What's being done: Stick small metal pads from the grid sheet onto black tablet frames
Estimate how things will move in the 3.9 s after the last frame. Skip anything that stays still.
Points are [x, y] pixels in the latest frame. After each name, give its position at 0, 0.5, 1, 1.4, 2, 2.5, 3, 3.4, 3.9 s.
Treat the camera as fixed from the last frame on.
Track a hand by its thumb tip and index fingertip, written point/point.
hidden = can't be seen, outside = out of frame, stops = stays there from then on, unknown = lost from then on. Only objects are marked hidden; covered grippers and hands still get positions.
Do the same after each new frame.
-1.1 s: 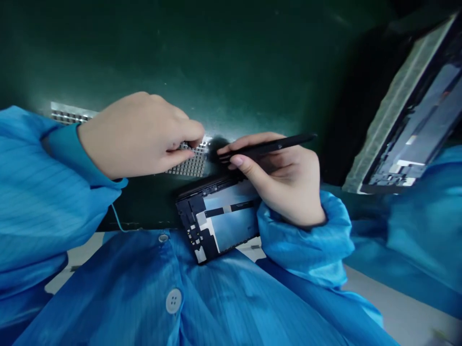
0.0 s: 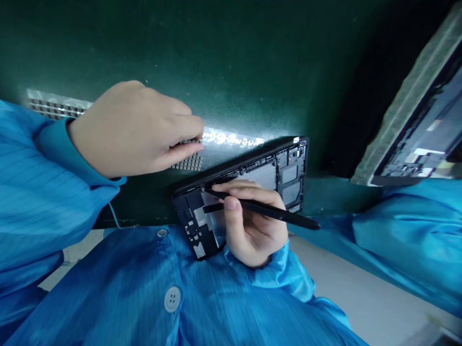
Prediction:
black tweezers: [263, 209] [253, 150] [304, 176] [278, 206] [254, 155] [349, 180] [326, 185] [248, 162] [304, 150]
right hand: [223, 199]/[225, 197] [215, 156]/[211, 150] [250, 171]/[247, 168] [234, 194]/[239, 190] [213, 164]/[209, 155] [303, 163]/[303, 161] [284, 174]/[289, 168] [210, 171]/[205, 162] [255, 155]/[247, 151]

